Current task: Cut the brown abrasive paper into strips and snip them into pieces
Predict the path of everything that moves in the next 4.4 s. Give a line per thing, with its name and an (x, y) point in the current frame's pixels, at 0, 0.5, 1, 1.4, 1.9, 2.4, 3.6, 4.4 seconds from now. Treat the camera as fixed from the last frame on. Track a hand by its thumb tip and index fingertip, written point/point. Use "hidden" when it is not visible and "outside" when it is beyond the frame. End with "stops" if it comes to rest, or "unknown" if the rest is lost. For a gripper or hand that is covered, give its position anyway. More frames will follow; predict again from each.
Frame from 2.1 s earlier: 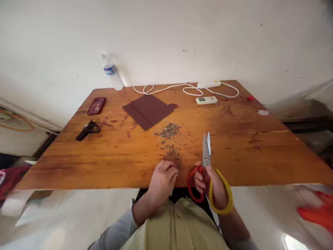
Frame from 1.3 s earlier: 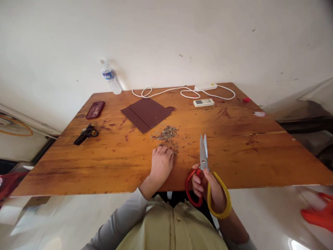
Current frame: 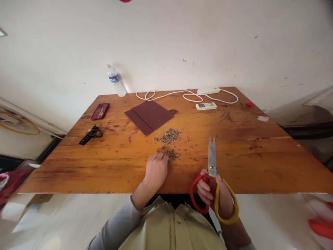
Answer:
scissors with red and yellow handles: (212, 174) (210, 172) (210, 172) (211, 173) (211, 176) (211, 178) (183, 197) (177, 201)
small piece of brown abrasive paper: hidden hidden hidden hidden hidden hidden (169, 162) (168, 169)
left hand: (163, 162)/(166, 165) (167, 153)/(169, 157) (171, 154)/(174, 158) (166, 154)/(170, 158) (161, 152)/(164, 155) (163, 159)/(166, 162) (170, 162)/(167, 165) (170, 168)/(166, 174)
right hand: (216, 173)/(203, 176) (212, 172)/(201, 175) (213, 172)/(201, 175) (213, 174)/(202, 175) (213, 176)/(202, 175) (214, 178)/(203, 174) (190, 203)/(175, 202) (176, 203)/(169, 198)

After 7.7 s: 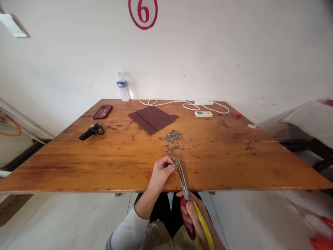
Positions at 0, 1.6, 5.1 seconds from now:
right hand: (186, 199)/(177, 198) (191, 203)/(179, 201) (193, 206)/(181, 201)

